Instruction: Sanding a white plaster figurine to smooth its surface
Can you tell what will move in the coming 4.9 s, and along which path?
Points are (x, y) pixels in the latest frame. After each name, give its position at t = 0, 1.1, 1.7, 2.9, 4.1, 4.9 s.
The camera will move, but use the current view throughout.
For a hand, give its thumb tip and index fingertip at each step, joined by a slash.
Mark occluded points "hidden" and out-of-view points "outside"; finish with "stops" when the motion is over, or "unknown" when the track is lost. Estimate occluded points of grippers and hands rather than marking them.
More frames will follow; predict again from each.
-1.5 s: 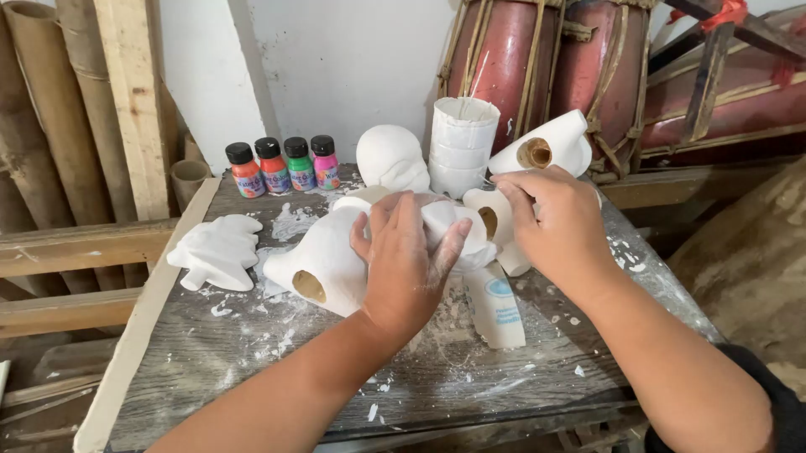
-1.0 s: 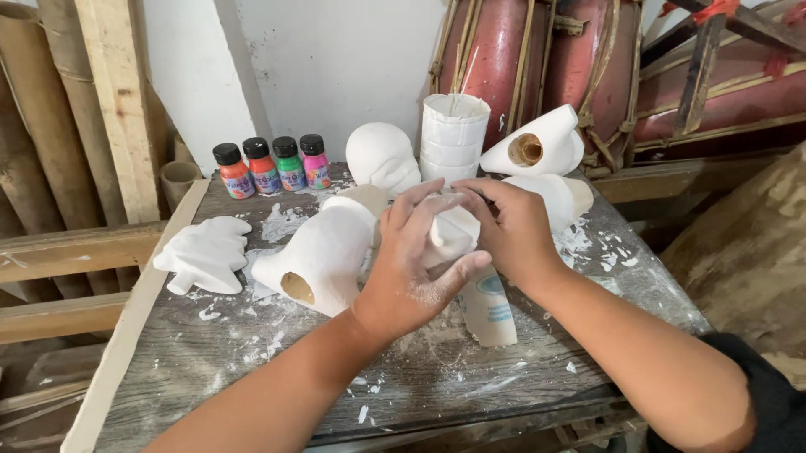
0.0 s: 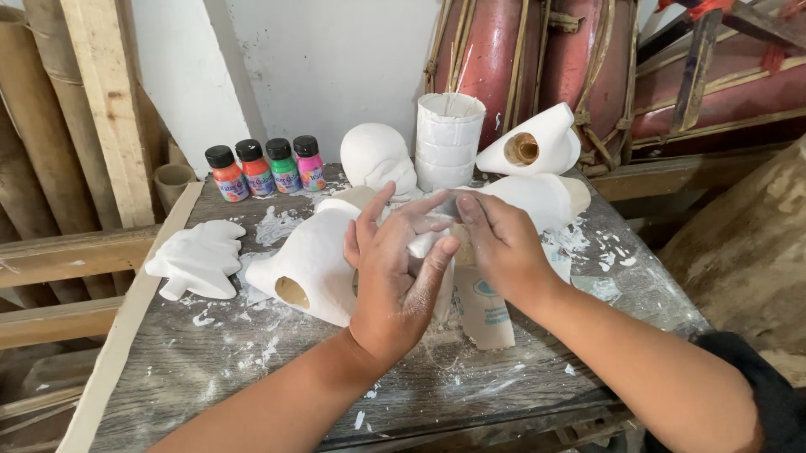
small folded gray sandpaper: (458, 204) (439, 218) hidden hidden hidden (433, 214)
left hand: (455, 241)/(446, 230) (449, 229)/(439, 228) (441, 224)/(433, 223) (444, 232)/(433, 226) stops
right hand: (454, 190)/(439, 202) (446, 225)/(418, 235) (454, 226)/(419, 242) (456, 228)/(415, 231) (458, 224)/(416, 235) (454, 231)/(418, 246)

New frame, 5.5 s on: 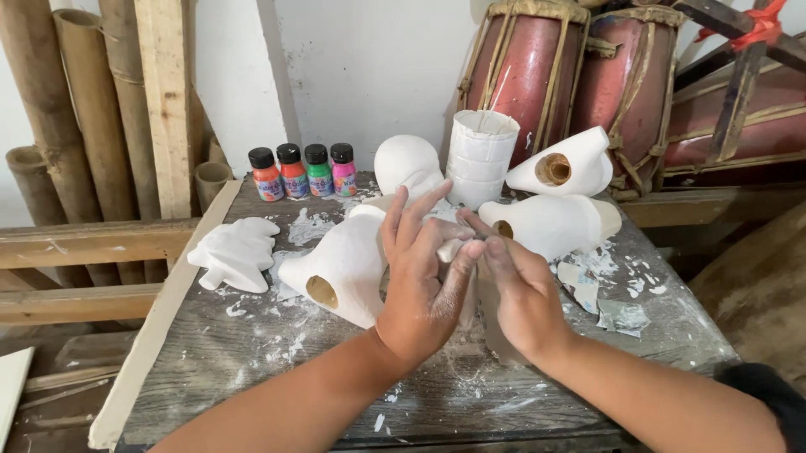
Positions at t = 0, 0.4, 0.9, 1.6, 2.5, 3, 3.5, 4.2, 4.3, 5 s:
right hand: (492, 243)/(448, 255) (487, 241)/(449, 262) (480, 237)/(446, 256) (494, 244)/(453, 255) (489, 239)/(448, 247) (492, 246)/(452, 259) (490, 239)/(450, 259) (494, 238)/(465, 215) (488, 241)/(459, 218) (478, 241)/(456, 219)

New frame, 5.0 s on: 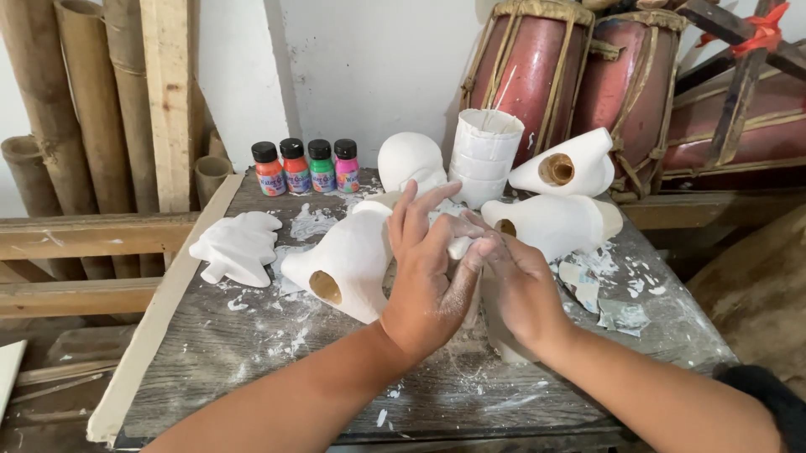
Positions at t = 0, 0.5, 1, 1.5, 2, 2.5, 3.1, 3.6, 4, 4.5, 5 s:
small folded gray sandpaper: hidden hidden (471, 218) (477, 222) (470, 219) (475, 221) (480, 223) (472, 220) (469, 222) (479, 226) (486, 211)
left hand: (485, 242)/(483, 237) (485, 247)/(485, 238) (490, 247)/(480, 240) (491, 256)/(483, 247) (490, 251)/(481, 246) (490, 250)/(486, 242) (495, 256)/(483, 246) (489, 251)/(481, 241) (490, 249)/(484, 240) (491, 249)/(481, 243) (498, 271)/(485, 208)
right hand: (484, 238)/(460, 216) (485, 243)/(466, 212) (498, 242)/(471, 210) (502, 241)/(476, 213) (495, 242)/(470, 210) (490, 246)/(466, 215) (505, 241)/(476, 213) (497, 238)/(471, 211) (494, 235)/(467, 217) (507, 236)/(482, 208) (503, 214)/(483, 197)

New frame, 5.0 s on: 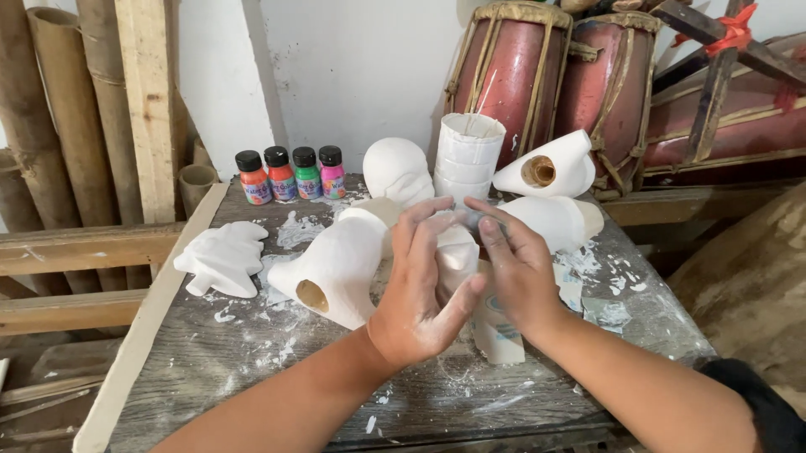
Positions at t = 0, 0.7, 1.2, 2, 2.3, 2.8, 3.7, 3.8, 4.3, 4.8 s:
white plaster figurine head with pointed headdress: (456, 259) (466, 263) (472, 259) (458, 256) (456, 261) (456, 263) (466, 254) (467, 256) (474, 252) (479, 263)
small folded gray sandpaper: (470, 218) (490, 217) (499, 203) (498, 209) (467, 227) (466, 234) (508, 197) (514, 180) (521, 204) (536, 182)
left hand: (478, 279)/(465, 217) (487, 268)/(486, 221) (508, 291)/(465, 211) (490, 280)/(443, 234) (487, 274)/(444, 238) (492, 291)/(443, 234) (491, 281)/(444, 232) (494, 280)/(448, 229) (492, 280)/(446, 226) (468, 252)/(439, 227)
right hand: (485, 221)/(467, 204) (480, 213)/(465, 205) (489, 200)/(479, 193) (491, 241)/(475, 227) (483, 243)/(469, 230) (471, 258)/(465, 247) (516, 205)/(496, 204) (531, 192)/(515, 183) (507, 190)/(494, 185) (536, 183)/(517, 171)

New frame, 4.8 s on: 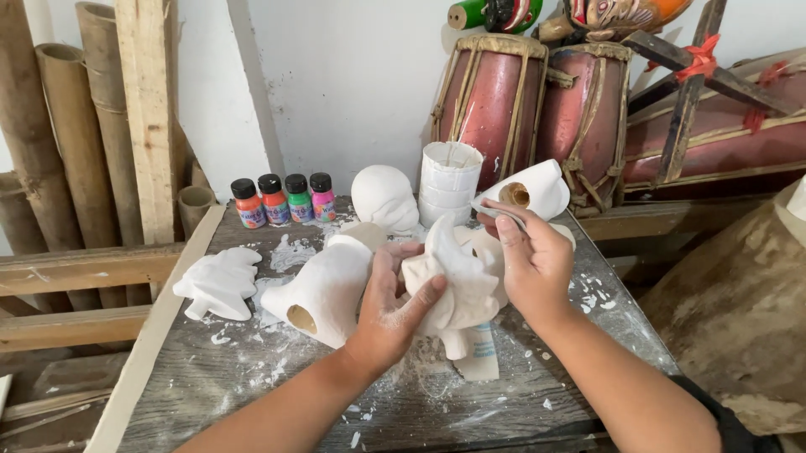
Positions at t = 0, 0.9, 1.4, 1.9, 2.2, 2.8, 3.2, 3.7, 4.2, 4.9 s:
white plaster figurine head with pointed headdress: (453, 286) (442, 279) (442, 266) (457, 272) (461, 262) (458, 269) (457, 272) (432, 268) (430, 261) (427, 259)
small folded gray sandpaper: (502, 213) (481, 216) (473, 220) (488, 226) (498, 215) (488, 224) (477, 231) (438, 269) (447, 256) (454, 258)
left hand: (441, 277)/(418, 251) (413, 244)/(403, 240) (480, 309)/(392, 220) (475, 328)/(430, 255) (470, 309)/(420, 224) (485, 343)/(412, 223) (481, 350)/(421, 241) (478, 329)/(401, 234) (474, 319)/(389, 228) (473, 317)/(391, 225)
right hand: (502, 215)/(486, 203) (495, 220)/(475, 208) (489, 225)/(468, 213) (508, 231)/(484, 207) (519, 219)/(499, 205) (510, 231)/(485, 211) (487, 235)/(471, 223) (458, 290)/(442, 278) (470, 281)/(452, 271) (473, 280)/(462, 265)

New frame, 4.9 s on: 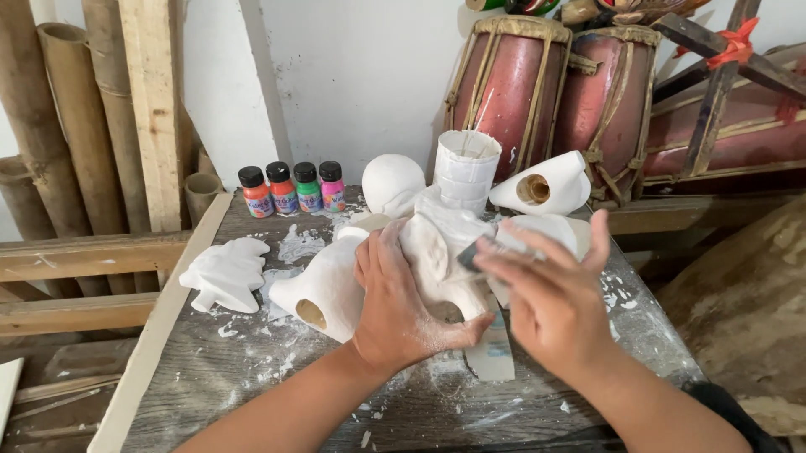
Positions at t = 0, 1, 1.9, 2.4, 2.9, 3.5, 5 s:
white plaster figurine head with pointed headdress: (443, 258) (475, 278) (475, 283) (477, 287) stops
small folded gray sandpaper: (472, 257) (488, 240) (467, 243) (464, 245) (466, 244) (465, 245) (459, 257)
left hand: (490, 319)/(406, 221) (501, 359)/(438, 240) (497, 363)/(440, 248) (497, 361)/(441, 248) (499, 365)/(443, 249) stops
right hand: (491, 281)/(481, 265) (517, 254)/(497, 255) (493, 262)/(471, 249) (494, 256)/(466, 253) (491, 251)/(466, 245) (493, 250)/(467, 249) (485, 274)/(462, 268)

